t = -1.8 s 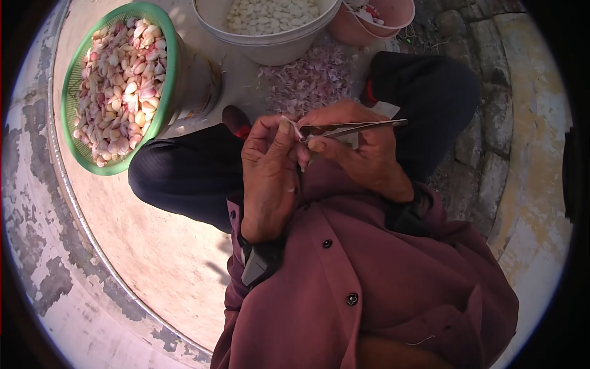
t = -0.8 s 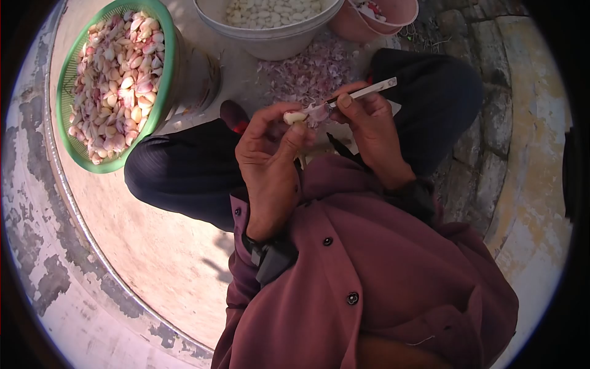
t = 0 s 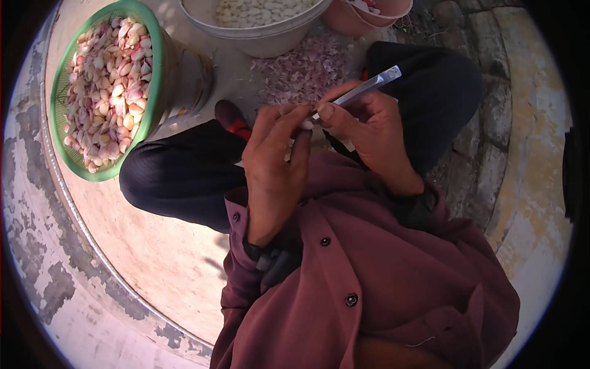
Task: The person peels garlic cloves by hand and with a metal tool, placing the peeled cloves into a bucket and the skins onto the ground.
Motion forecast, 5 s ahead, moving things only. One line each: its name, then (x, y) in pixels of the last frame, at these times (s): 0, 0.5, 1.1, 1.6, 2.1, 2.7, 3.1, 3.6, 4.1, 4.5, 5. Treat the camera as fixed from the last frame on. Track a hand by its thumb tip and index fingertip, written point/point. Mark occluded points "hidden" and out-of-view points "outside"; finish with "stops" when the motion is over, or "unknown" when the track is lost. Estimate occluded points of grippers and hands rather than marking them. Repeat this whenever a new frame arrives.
metal tweezers: (358, 92) (370, 81) (367, 95) (364, 88) (331, 99) (328, 91) (326, 96) (325, 100) (401, 138) (392, 183) (395, 184)
single garlic clove: (305, 124) (297, 122) (310, 125) (300, 117) outside hidden hidden hidden hidden hidden hidden
handful of garlic cloves: hidden hidden hidden hidden hidden hidden hidden (68, 145) (316, 168) (324, 190) (325, 198)
left hand: (303, 132)/(308, 107) (299, 124)/(296, 109) (304, 126)/(302, 113) (293, 112)/(305, 105) outside (111, 67)/(104, 53) (56, 97)/(59, 93) (56, 118)/(60, 121) (300, 137)/(337, 159) (310, 162)/(336, 179) (315, 176)/(331, 187)
right hand: (321, 115)/(319, 106) (342, 89)/(339, 84) (335, 111)/(332, 98) (331, 103)/(327, 93) (317, 114)/(321, 108) (314, 103)/(316, 98) (312, 109)/(315, 104) (309, 116)/(311, 111) (367, 152)/(362, 132) (354, 193)/(353, 172) (364, 192)/(362, 171)

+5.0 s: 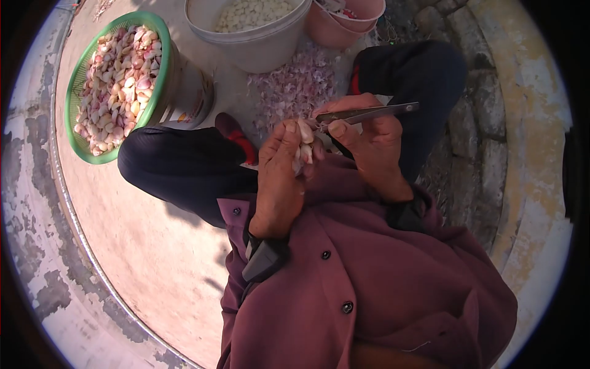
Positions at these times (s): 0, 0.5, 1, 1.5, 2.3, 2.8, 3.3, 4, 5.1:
metal tweezers: (367, 113) (358, 117) (367, 81) (343, 107) (349, 110) (346, 102) (350, 103) (344, 96) (345, 89)
handful of garlic cloves: (304, 146) (308, 145) (293, 141) (288, 139) (295, 142) (289, 135) (276, 123) (282, 120) (209, 30)
left hand: (292, 122)/(309, 135) (295, 121)/(308, 131) (283, 123)/(287, 125) (284, 125)/(289, 129) (294, 127)/(302, 135) (298, 126)/(300, 117) (261, 108)/(286, 104) (289, 116)/(289, 104) outside
right hand: (337, 122)/(333, 108) (331, 136)/(325, 125) (341, 88)/(339, 78) (315, 128)/(313, 119) (319, 127)/(317, 118) (325, 117)/(319, 111) (345, 119)/(332, 124) (309, 117)/(308, 97) (318, 103)/(320, 95)

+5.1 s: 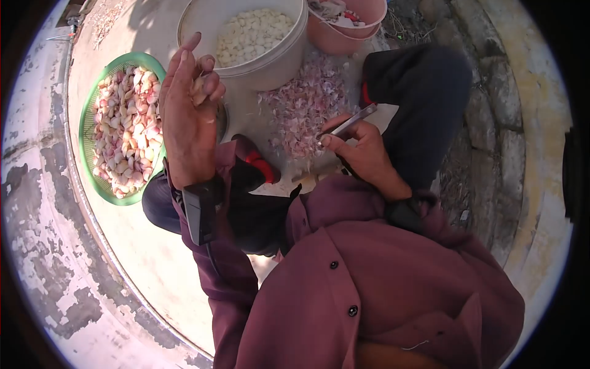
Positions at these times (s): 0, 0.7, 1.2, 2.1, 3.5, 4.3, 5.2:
metal tweezers: (350, 122) (325, 164) (323, 158) (343, 135) (331, 139) (348, 123) (338, 163)
handful of garlic cloves: (199, 89) (281, 190) (287, 194) (266, 180) (285, 179) stops
left hand: (184, 54)/(202, 40) (267, 168)/(275, 156) (271, 169)/(283, 165) (271, 174)/(271, 161) (294, 177)/(290, 158) (282, 172)/(286, 161) (284, 168)/(287, 162)
right hand: (324, 141)/(326, 130) (297, 190)/(295, 170) (301, 180)/(296, 170) (331, 143)/(324, 140) (313, 154)/(308, 149) (320, 140)/(320, 126) (308, 183)/(307, 164)

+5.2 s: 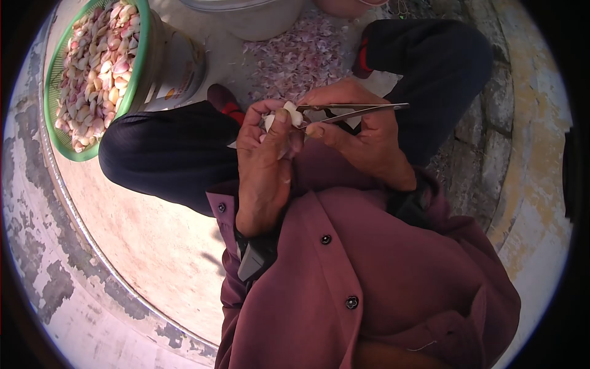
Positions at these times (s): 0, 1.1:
metal tweezers: (354, 111) (360, 98)
right hand: (312, 130)/(313, 107) (326, 120)/(322, 103)

